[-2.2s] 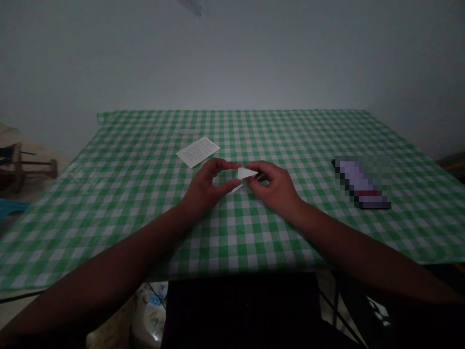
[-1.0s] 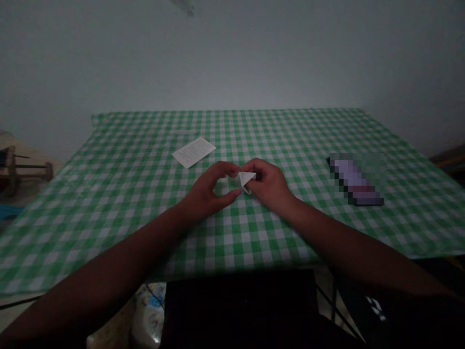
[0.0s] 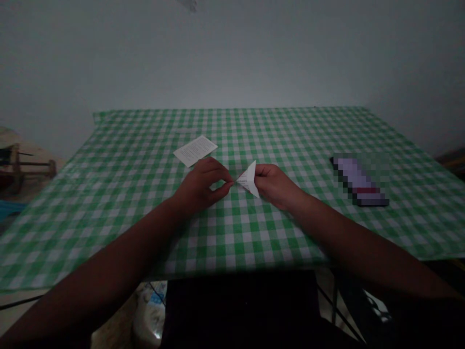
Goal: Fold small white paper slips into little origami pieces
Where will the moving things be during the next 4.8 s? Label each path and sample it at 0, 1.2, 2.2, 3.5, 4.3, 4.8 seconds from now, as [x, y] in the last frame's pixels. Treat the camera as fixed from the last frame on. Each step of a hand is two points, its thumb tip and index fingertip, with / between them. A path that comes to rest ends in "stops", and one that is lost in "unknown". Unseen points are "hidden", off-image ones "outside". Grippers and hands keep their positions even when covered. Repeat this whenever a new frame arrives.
small folded white paper slip: [249, 180] [240, 177] [238, 176] [234, 176] [233, 178] [235, 184]
left hand: [234, 185]/[233, 184] [232, 184]/[229, 183] [236, 183]/[234, 170] [233, 173]/[230, 170] [232, 173]/[229, 170] [234, 178]/[235, 176]
right hand: [241, 182]/[241, 183] [245, 191]/[240, 163] [244, 175]/[249, 170] [238, 185]/[240, 183] [240, 178]/[250, 173] [241, 181]/[247, 178]

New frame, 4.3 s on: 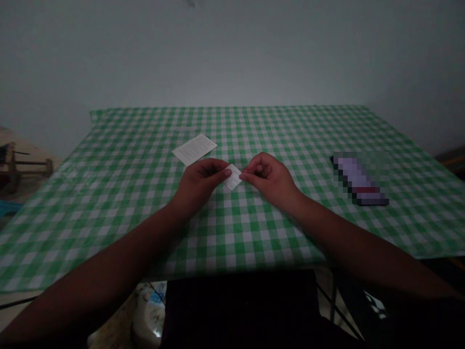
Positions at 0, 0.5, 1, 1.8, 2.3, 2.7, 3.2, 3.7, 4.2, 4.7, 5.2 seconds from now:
small folded white paper slip: [233, 177] [235, 184] [238, 181] [237, 180] [237, 184] [237, 189] [233, 179] [232, 177] [229, 188] [231, 186] [231, 190]
left hand: [232, 172]/[229, 169] [235, 177]/[235, 175] [236, 179]/[231, 174] [235, 179]/[231, 178] [238, 181]/[235, 169] [237, 182]/[235, 180] [230, 172]/[227, 175] [227, 171]/[225, 174] [226, 180]/[227, 184] [227, 181]/[229, 186] [229, 182]/[232, 186]
right hand: [240, 177]/[250, 173] [241, 181]/[247, 177] [239, 177]/[245, 175] [239, 178]/[242, 175] [239, 179]/[239, 178] [237, 182]/[239, 182] [235, 186]/[239, 172] [243, 183]/[248, 174] [234, 192]/[235, 194] [236, 182]/[239, 182] [239, 187]/[238, 188]

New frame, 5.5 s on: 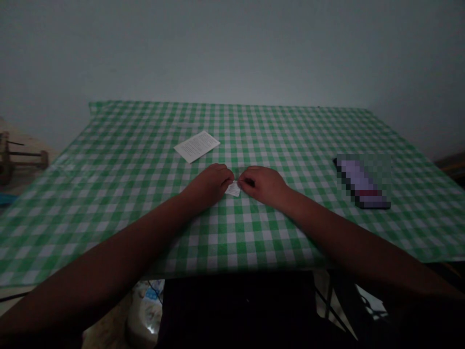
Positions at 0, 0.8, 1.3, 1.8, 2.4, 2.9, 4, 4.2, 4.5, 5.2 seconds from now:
left hand: [231, 180]/[233, 185] [231, 180]/[232, 184] [232, 182]/[232, 184] [228, 191]/[232, 186] [227, 190]/[232, 190] [224, 194]/[231, 187] [234, 199]/[238, 195] [237, 199]/[237, 197] [237, 200]/[238, 199] [232, 188]/[235, 187]
right hand: [238, 183]/[241, 186] [239, 188]/[234, 190] [238, 193]/[234, 190] [233, 191]/[237, 190] [233, 192]/[237, 189] [242, 197]/[237, 189] [245, 198]/[238, 193] [242, 199]/[240, 194] [242, 195]/[240, 196] [244, 186]/[244, 189]

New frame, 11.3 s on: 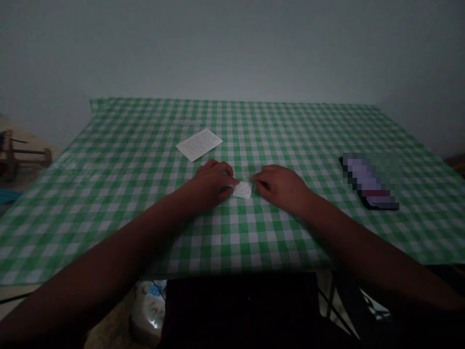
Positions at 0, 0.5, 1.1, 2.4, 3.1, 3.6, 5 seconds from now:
right hand: [256, 185]/[254, 188] [248, 175]/[247, 177] [242, 188]/[246, 180] [254, 170]/[250, 167] [255, 182]/[245, 179] [246, 186]/[246, 180] [248, 176]/[248, 176]

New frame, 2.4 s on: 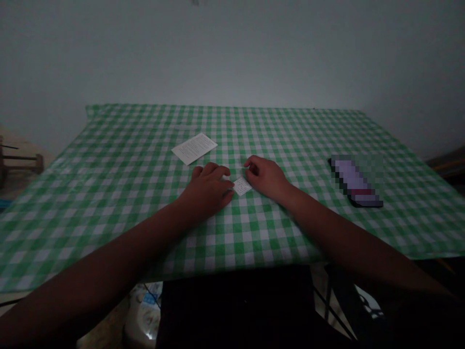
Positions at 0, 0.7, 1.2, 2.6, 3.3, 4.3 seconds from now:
left hand: [231, 193]/[233, 190] [224, 197]/[237, 192] [223, 197]/[238, 191] [221, 198]/[236, 192] [222, 198]/[236, 191] [226, 183]/[230, 176]
right hand: [247, 172]/[244, 170] [249, 184]/[239, 181] [240, 188]/[240, 182] [242, 178]/[242, 178] [241, 171]/[247, 174] [242, 190]/[239, 193]

